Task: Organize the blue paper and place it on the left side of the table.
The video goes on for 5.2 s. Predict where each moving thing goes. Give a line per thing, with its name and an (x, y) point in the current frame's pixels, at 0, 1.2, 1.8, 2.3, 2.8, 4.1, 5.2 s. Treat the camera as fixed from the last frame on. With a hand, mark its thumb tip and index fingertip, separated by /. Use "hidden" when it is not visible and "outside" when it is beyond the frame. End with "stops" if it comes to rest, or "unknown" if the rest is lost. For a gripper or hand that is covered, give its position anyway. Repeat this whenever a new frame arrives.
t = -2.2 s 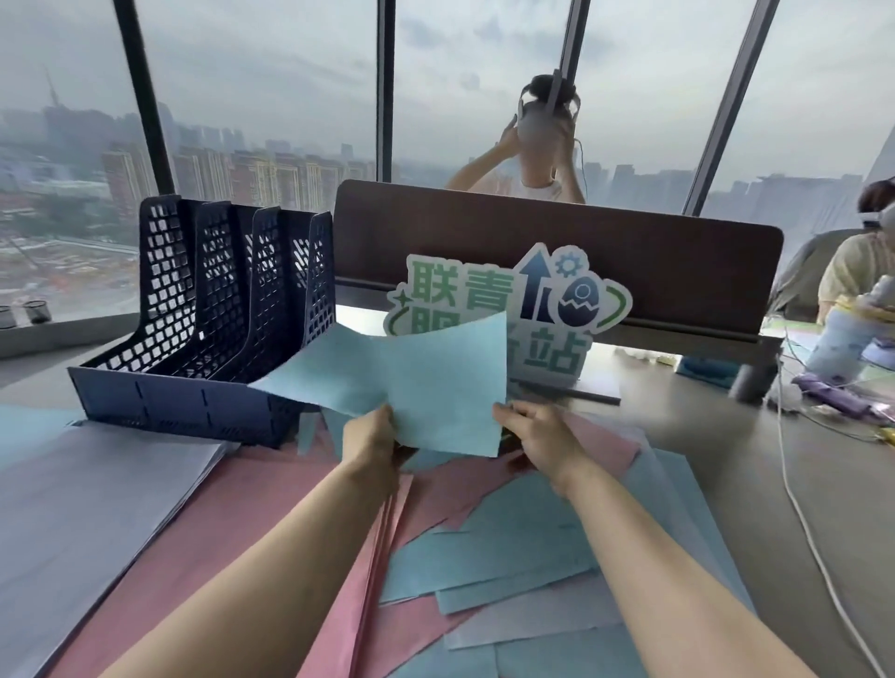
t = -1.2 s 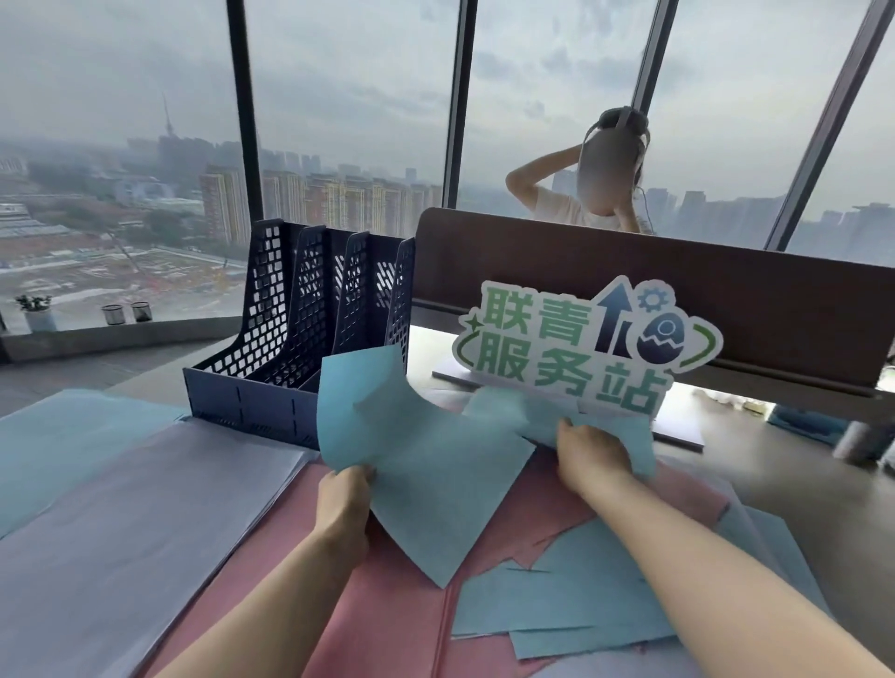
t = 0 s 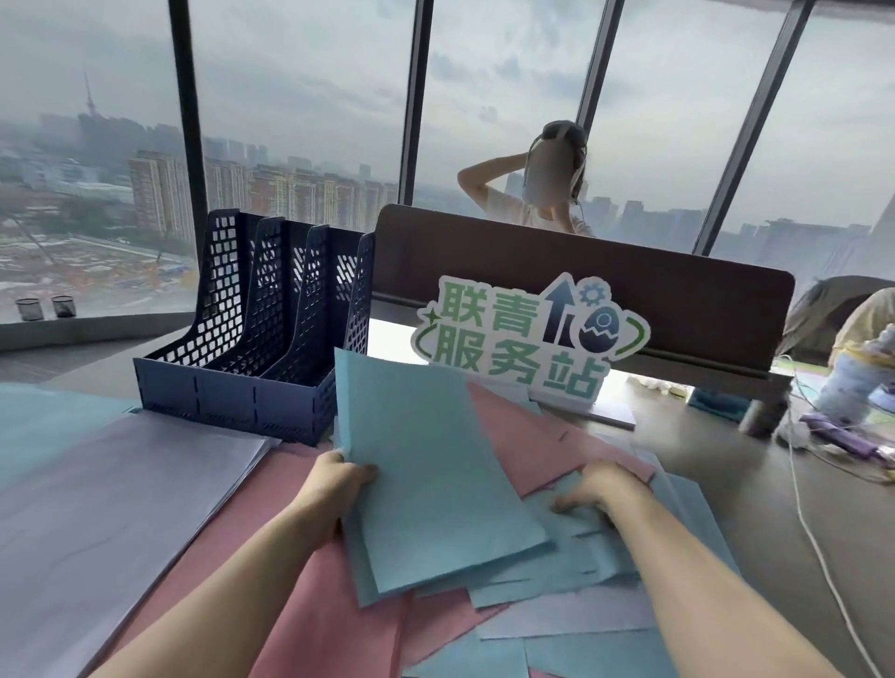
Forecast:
blue paper stack: (427, 475) (421, 476) (400, 485) (443, 478) (499, 346) (472, 454) (459, 456)
small bunch of blue sheets: (559, 545) (627, 405) (523, 411) hidden hidden hidden hidden
blue paper sheet: hidden hidden hidden hidden hidden (645, 526) (708, 353)
left hand: (375, 480)/(384, 465) (365, 483)/(373, 468) (366, 472)/(374, 462) (393, 490)/(387, 456) (451, 376)/(441, 364) (437, 476)/(433, 466) (423, 482)/(423, 469)
right hand: (547, 511)/(581, 498) (688, 440)/(677, 436) (586, 434)/(585, 426) (502, 497)/(500, 481) (571, 379)/(570, 362) (659, 515)/(667, 515) (782, 407)/(787, 386)

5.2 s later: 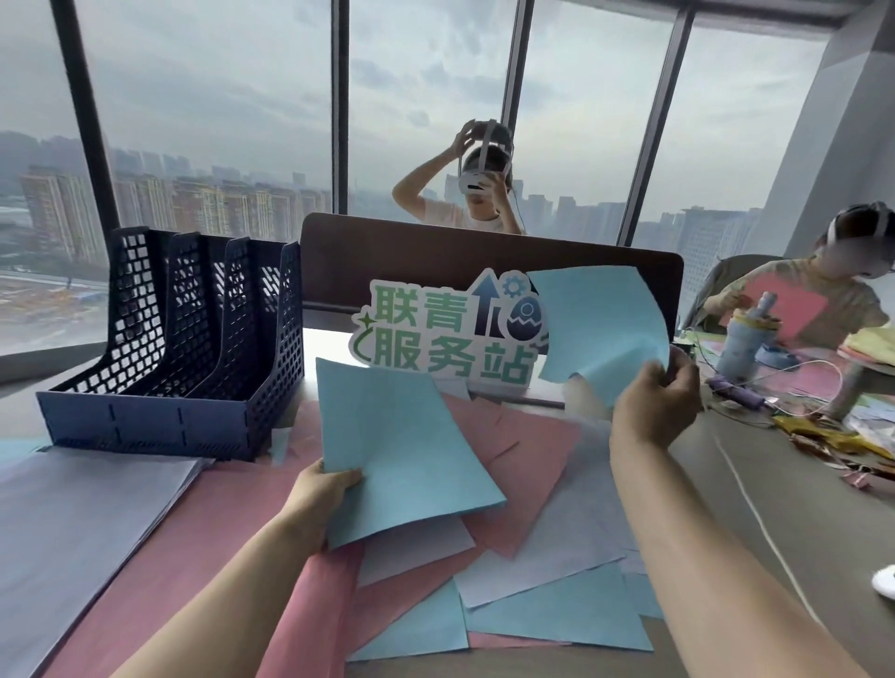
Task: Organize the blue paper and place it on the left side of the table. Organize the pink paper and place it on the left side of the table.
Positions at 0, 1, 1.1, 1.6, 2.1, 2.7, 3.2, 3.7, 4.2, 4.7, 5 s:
blue paper stack: (396, 450) (385, 450) (397, 451) (409, 372) (413, 381) (194, 391) outside outside outside stops
blue paper sheet: (604, 328) (427, 415) (411, 438) hidden hidden hidden hidden hidden hidden hidden hidden
pink paper stack: hidden hidden hidden hidden hidden (444, 434) (444, 434) (444, 434) (444, 434) (413, 438) (416, 434)
left hand: (363, 480)/(361, 467) (351, 435)/(361, 446) (362, 441)/(364, 445) (355, 402)/(363, 396) (371, 429)/(363, 418) (163, 428)/(164, 404) outside outside (235, 471)/(247, 459) (440, 498)/(423, 480) (424, 479)/(420, 470)
right hand: (663, 368)/(668, 350) (453, 488)/(450, 476) (440, 498)/(436, 492) (483, 384)/(481, 393) (473, 418)/(469, 412) (327, 399)/(306, 406) outside outside (323, 455)/(326, 469) (473, 453)/(477, 459) (480, 460)/(474, 465)

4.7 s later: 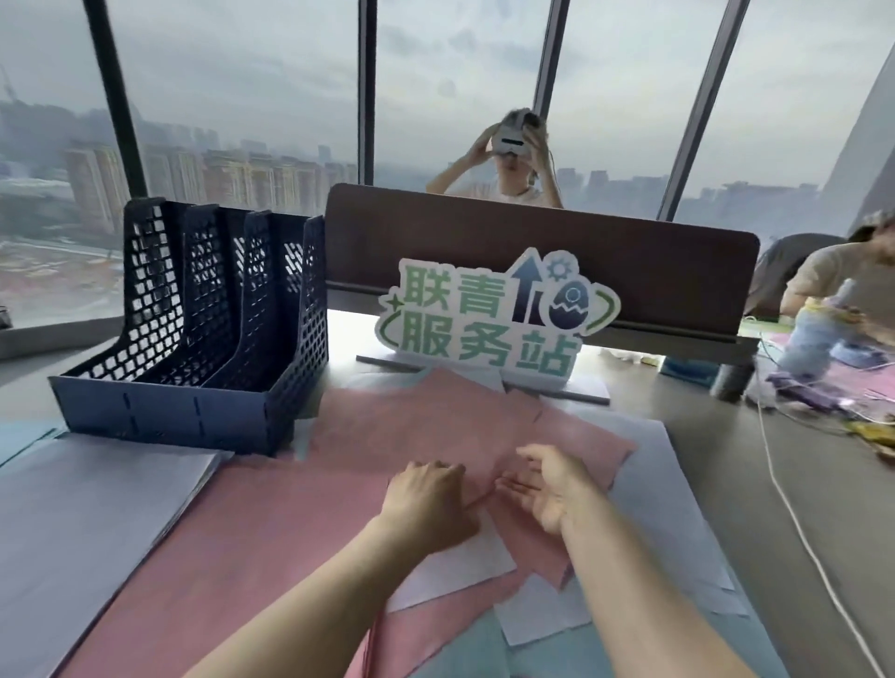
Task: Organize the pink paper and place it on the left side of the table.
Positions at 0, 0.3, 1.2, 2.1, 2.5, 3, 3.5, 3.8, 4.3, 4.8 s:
pink paper stack: (441, 426) (443, 422) (489, 404) (461, 352) (345, 441) (355, 452) (357, 445) (349, 440) (368, 459) (414, 444)
pink paper sheet: hidden hidden (362, 418) (432, 421) (462, 422) (450, 422) (465, 410) (457, 402) (362, 449) hidden
left hand: (476, 509)/(457, 485) (458, 485)/(454, 474) (466, 402)/(446, 386) (425, 391)/(428, 393) (297, 469)/(306, 462) (287, 484)/(298, 475) (286, 480)/(292, 472) (271, 493)/(289, 465) (317, 488)/(320, 463) (359, 489)/(368, 456)
right hand: (513, 458)/(518, 465) (521, 466)/(515, 471) (570, 418)/(569, 424) (571, 404)/(553, 401) (488, 491)/(460, 438) (487, 489)/(452, 443) (500, 438)/(484, 424) (464, 418)/(457, 406) (328, 480)/(328, 485) (564, 467)/(604, 464)

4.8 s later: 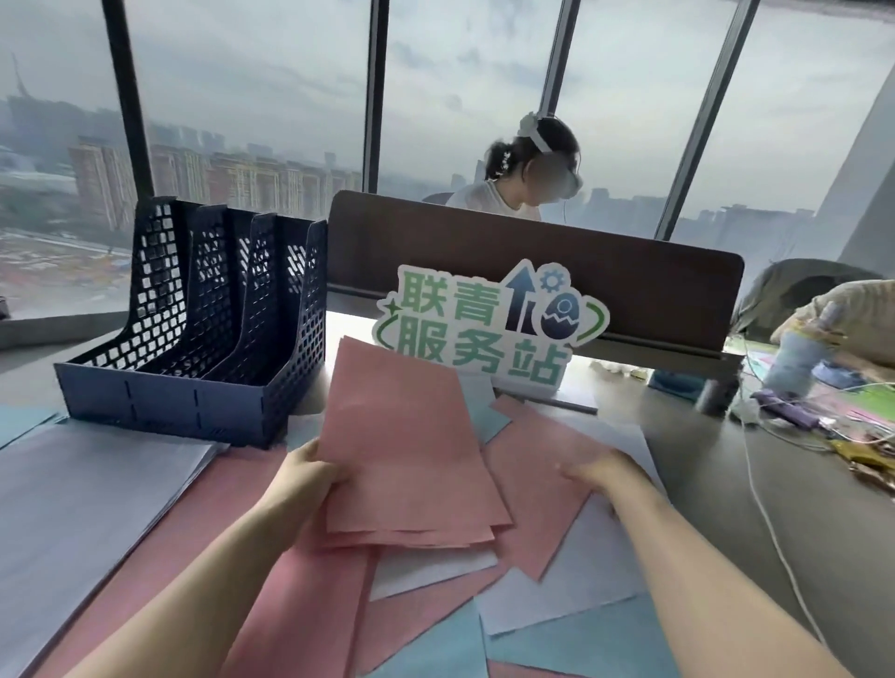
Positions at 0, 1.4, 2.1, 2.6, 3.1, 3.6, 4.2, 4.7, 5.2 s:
pink paper stack: (406, 447) (369, 438) (410, 370) (366, 406) (352, 419) (378, 419) (423, 403) (446, 393) (229, 568)
pink paper sheet: (543, 475) (441, 428) hidden hidden hidden hidden hidden hidden hidden
pink paper sheet: (420, 612) (420, 612) (420, 612) (444, 588) (491, 537) (594, 368) (441, 395) hidden hidden
left hand: (349, 483)/(360, 452) (335, 473)/(349, 438) (376, 407)/(363, 393) (321, 450)/(329, 442) (314, 464)/(320, 454) (331, 466)/(340, 454) (387, 437)/(385, 426) (397, 436)/(398, 425) (179, 514)/(189, 503)
right hand: (549, 472)/(588, 471) (525, 376)/(520, 392) (475, 369)/(490, 346) (486, 506)/(503, 502) (529, 470)/(525, 474) (683, 393)/(668, 393) (515, 433)/(512, 437) (507, 423)/(498, 417) (365, 523)/(365, 537)

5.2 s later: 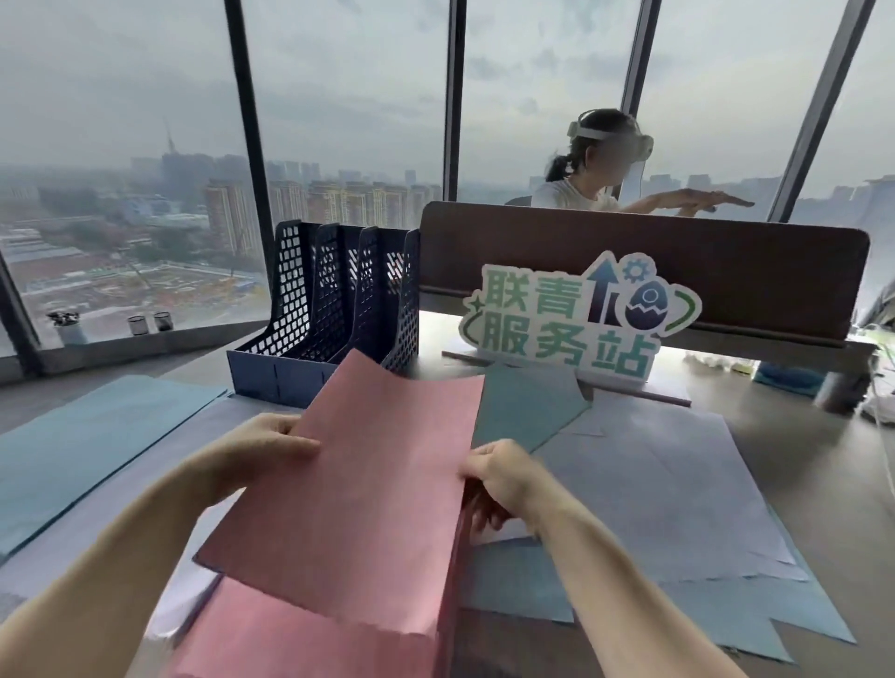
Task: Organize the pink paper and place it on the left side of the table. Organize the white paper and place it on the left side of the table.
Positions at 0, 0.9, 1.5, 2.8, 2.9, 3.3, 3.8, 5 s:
pink paper stack: (366, 489) (348, 495) stops
white paper stack: (518, 506) (515, 506) (579, 500) (680, 385) (653, 391) (533, 426) (502, 446) (480, 442)
white paper sheet: hidden hidden hidden hidden hidden (685, 454) (665, 463) hidden
left hand: (322, 458)/(326, 454) (489, 488)/(482, 461) (523, 465)/(534, 432) (609, 404)/(608, 417) (606, 404)/(604, 402) (486, 423)/(488, 416) (461, 446)/(462, 441) (427, 442)/(432, 430)
right hand: (462, 478)/(463, 488) (521, 494)/(559, 491) (658, 470)/(658, 476) (786, 384)/(775, 391) (760, 382)/(748, 388) (660, 533)/(650, 495) (679, 503)/(652, 461) (613, 441)/(594, 421)

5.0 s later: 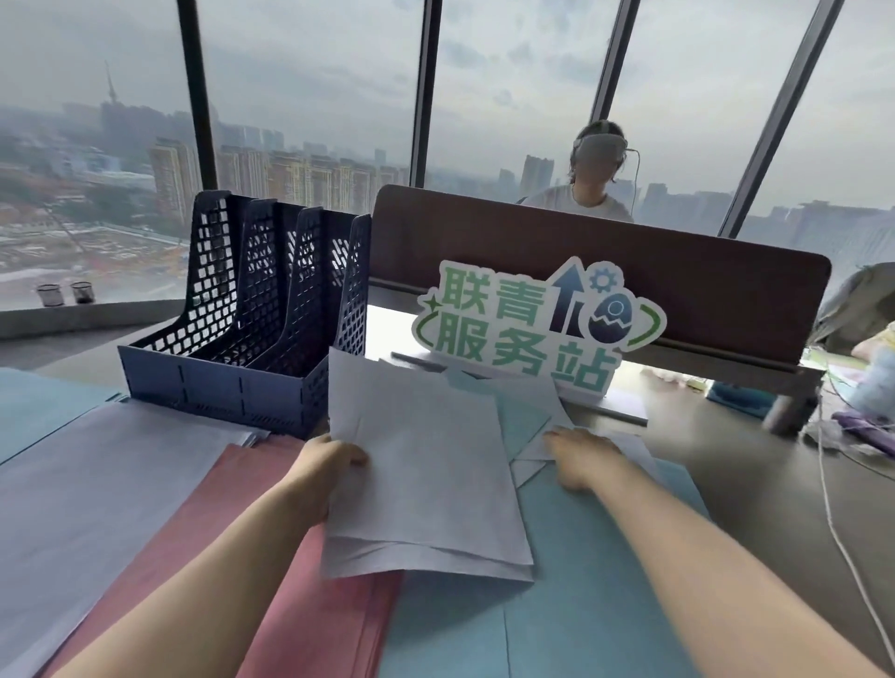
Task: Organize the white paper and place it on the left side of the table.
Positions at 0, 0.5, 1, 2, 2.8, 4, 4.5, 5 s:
white paper stack: (422, 468) (425, 463) (419, 461) (398, 475) (424, 465) (415, 444) (426, 451) (425, 425)
white paper sheet: (538, 412) (546, 404) (631, 413) (447, 425) hidden hidden hidden hidden
white paper sheet: hidden hidden hidden hidden (521, 463) (540, 423) (599, 410) (569, 427)
left hand: (361, 467)/(368, 453) (362, 463)/(364, 453) (357, 461)/(358, 447) (360, 419)/(365, 436) (358, 468)/(363, 445) (352, 451)/(353, 433) (364, 457)/(372, 432) (401, 426)/(404, 410)
right hand: (568, 466)/(550, 441) (577, 436)/(570, 434) (651, 451)/(644, 462) (442, 477)/(442, 490) (522, 474)/(531, 467) (559, 412)/(554, 432) (701, 340)/(684, 334) (689, 280)/(695, 307)

